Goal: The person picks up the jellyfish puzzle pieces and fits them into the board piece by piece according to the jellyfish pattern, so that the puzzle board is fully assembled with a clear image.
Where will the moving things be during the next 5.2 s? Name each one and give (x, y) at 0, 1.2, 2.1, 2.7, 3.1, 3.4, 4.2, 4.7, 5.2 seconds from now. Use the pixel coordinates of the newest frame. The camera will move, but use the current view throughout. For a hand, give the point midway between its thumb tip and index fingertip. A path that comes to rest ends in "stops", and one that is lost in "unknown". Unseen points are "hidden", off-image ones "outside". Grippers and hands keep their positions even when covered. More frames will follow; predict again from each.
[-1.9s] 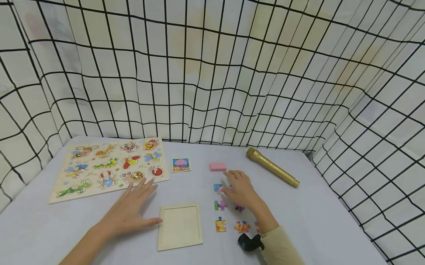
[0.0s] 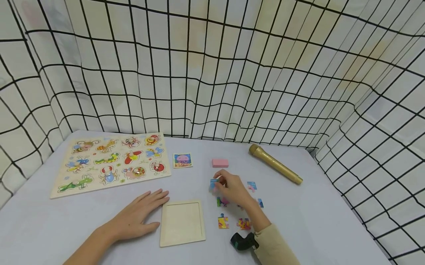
blue and pink corner puzzle piece: (214, 185) (186, 202) (175, 202) stops
right hand: (206, 181) (179, 197) (169, 197) (169, 199) (168, 202) (168, 203) (170, 198) (187, 184) (207, 177)

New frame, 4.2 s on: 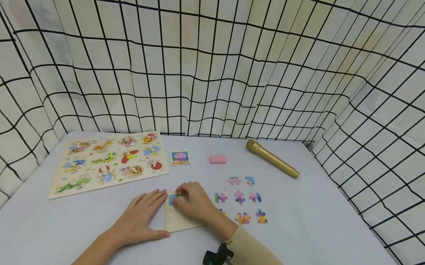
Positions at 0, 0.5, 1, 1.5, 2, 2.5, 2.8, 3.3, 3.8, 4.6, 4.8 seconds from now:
pink jellyfish-face puzzle piece: (234, 180) (234, 180) (234, 180) (234, 180) (234, 180) (234, 181) (235, 182) (234, 181) (228, 179) (204, 180) (198, 182)
right hand: (168, 196) (184, 182) (205, 174) (222, 173) (228, 177) (227, 180) (228, 180) (228, 179) (222, 175) (198, 177) (191, 180)

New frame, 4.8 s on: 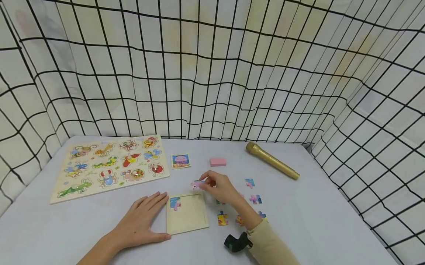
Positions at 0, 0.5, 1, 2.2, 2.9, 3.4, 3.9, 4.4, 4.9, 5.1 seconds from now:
pink jellyfish-face puzzle piece: (199, 184) (187, 195) (184, 200) stops
right hand: (192, 182) (182, 192) (179, 196) (179, 199) (179, 200) (179, 200) (181, 197) (192, 190) (214, 183) (225, 181)

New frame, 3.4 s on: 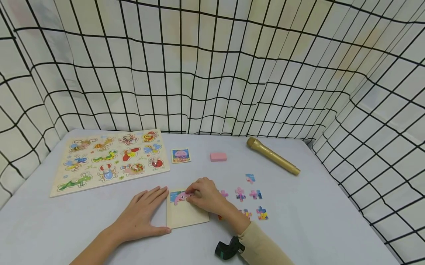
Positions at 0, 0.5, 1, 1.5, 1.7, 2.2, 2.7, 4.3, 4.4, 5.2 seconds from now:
blue and pink corner puzzle piece: (250, 177) (250, 177) (250, 177) (250, 177) (250, 177) (250, 177) (251, 178) (247, 178) (245, 178) (221, 179)
right hand: (179, 196) (181, 193) (192, 185) (214, 178) (225, 176) (241, 176) (243, 177) (241, 174) (239, 173) (215, 175)

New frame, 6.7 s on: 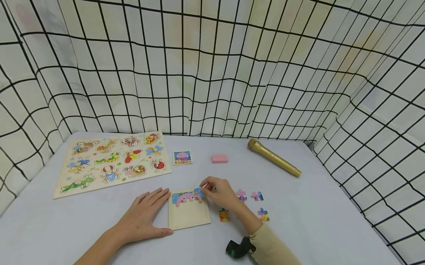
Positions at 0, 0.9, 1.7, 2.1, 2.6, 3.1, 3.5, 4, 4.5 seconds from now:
right hand: (193, 188) (191, 189) (194, 186) (193, 188) (189, 191) (190, 191) (197, 186) (208, 186) (213, 194)

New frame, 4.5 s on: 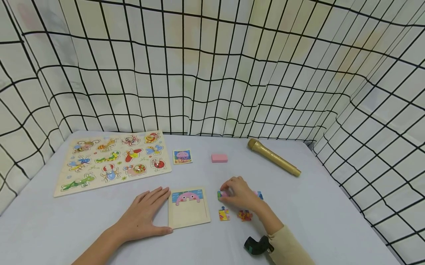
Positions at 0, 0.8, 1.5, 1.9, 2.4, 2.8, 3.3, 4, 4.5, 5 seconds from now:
green and pink edge puzzle piece: (222, 195) (223, 195) (222, 193) (218, 193) (206, 194) (197, 195) (187, 201) (179, 208) stops
right hand: (213, 194) (212, 195) (212, 191) (209, 188) (197, 189) (189, 191) (180, 195) (171, 200) stops

